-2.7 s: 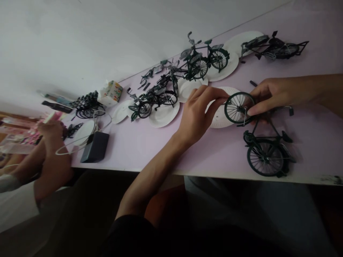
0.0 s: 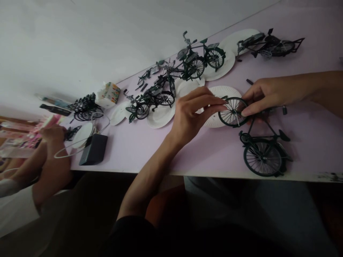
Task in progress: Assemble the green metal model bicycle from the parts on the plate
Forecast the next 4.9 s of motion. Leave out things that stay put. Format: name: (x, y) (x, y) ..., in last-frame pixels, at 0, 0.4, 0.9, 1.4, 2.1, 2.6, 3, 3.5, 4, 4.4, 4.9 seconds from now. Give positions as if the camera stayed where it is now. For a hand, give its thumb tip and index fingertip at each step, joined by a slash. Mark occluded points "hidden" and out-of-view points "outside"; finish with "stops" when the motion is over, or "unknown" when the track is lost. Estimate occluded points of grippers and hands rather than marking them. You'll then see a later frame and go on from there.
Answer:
left hand: (229, 107)/(227, 106) (225, 102)/(231, 97) (227, 104)/(228, 103) (231, 105)/(231, 104) (235, 108)/(237, 108) (234, 110)/(236, 110) (235, 108)/(236, 109) (236, 111)/(239, 110) (239, 113)/(240, 111) (239, 115)/(242, 114) (237, 136)/(244, 96)

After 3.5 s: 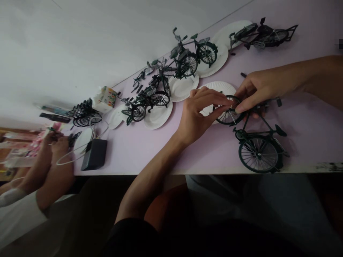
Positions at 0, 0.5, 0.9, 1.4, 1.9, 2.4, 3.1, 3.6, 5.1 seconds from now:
green metal model bicycle: (250, 128) (252, 129) (252, 129) (252, 129) (254, 128) (254, 129) (253, 130) (251, 131) (243, 128)
left hand: (230, 106)/(233, 105) (233, 107)/(235, 106) (233, 109)/(236, 108) (232, 131)/(236, 90) (234, 134)/(240, 103) (232, 134)/(242, 101) (237, 96)/(231, 96) (242, 102)/(234, 98) (229, 128)/(233, 85)
right hand: (231, 113)/(230, 115) (233, 114)/(231, 115) (233, 113)/(231, 115) (236, 112)/(235, 116) (237, 112)/(238, 116) (237, 112)/(239, 117) (235, 115)/(237, 117) (234, 116)/(237, 118) (234, 110)/(240, 112)

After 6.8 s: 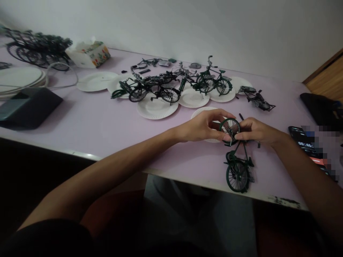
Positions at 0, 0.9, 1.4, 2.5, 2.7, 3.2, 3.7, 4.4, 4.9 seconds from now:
green metal model bicycle: (236, 153) (237, 154) (237, 156) (236, 156) (235, 156) (235, 148) (236, 140) (234, 124) (248, 130)
left hand: (232, 142)/(236, 122) (232, 144)/(235, 123) (244, 134)/(234, 126) (234, 138)/(235, 131) (234, 133)/(231, 131) (235, 121)/(226, 128) (230, 124)/(227, 122) (231, 114)/(229, 117) (255, 120)/(252, 121)

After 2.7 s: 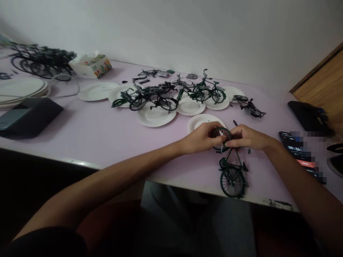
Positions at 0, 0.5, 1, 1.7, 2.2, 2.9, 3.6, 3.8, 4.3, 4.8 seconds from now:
green metal model bicycle: (229, 160) (229, 152) (229, 145) (226, 131) (238, 136) (220, 140) (214, 141) (213, 141) (210, 143) (212, 154)
left hand: (227, 139)/(225, 136) (227, 128)/(220, 134) (223, 130)/(221, 129) (223, 122)/(221, 124) (243, 127)/(240, 128) (231, 128)/(228, 128) (223, 129)/(220, 130) (224, 129)/(220, 130) (215, 112)/(214, 115) (195, 116)/(197, 118)
right hand: (224, 146)/(225, 148) (228, 139)/(223, 138) (228, 130)/(223, 123) (231, 128)/(228, 123) (248, 120)/(248, 123) (233, 124)/(230, 129) (226, 126)/(224, 131) (225, 127)/(224, 131) (224, 127)/(220, 126) (228, 142)/(221, 139)

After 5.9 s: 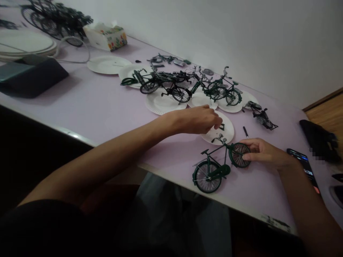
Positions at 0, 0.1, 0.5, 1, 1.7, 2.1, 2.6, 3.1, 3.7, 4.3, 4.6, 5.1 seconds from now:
green metal model bicycle: (220, 162) (220, 161) (220, 162) (221, 161) (222, 161) (222, 161) (221, 162) (226, 156) stops
left hand: (206, 123)/(212, 130) (206, 124)/(212, 130) (207, 128)/(210, 135) (208, 125)/(209, 133) (208, 128)/(212, 133) (208, 127)/(212, 133) (220, 113)/(223, 117) (238, 143)/(241, 146) (235, 150)/(234, 153) (236, 145)/(237, 152) (236, 151)/(236, 153) (237, 151)/(233, 152)
right hand: (241, 160)/(230, 152) (241, 158)/(229, 150) (243, 158)/(230, 150) (243, 157)/(230, 148) (244, 158)/(231, 148) (244, 158)/(230, 147) (243, 158)/(228, 147) (238, 150)/(225, 136) (238, 158)/(225, 131) (238, 158)/(225, 132) (236, 160)/(225, 132) (238, 159)/(228, 132)

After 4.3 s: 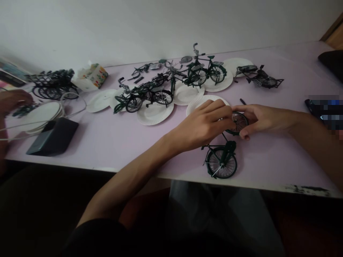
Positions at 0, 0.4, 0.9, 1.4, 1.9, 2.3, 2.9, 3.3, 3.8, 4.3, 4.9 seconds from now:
left hand: (227, 124)/(233, 130) (230, 130)/(233, 131) (231, 129)/(230, 132) (233, 130)/(230, 131) (231, 127)/(230, 130) (232, 129)/(230, 131) (229, 127)/(234, 130) (229, 126)/(232, 132) (230, 126)/(229, 131) (232, 127)/(229, 128) (233, 129)/(230, 130)

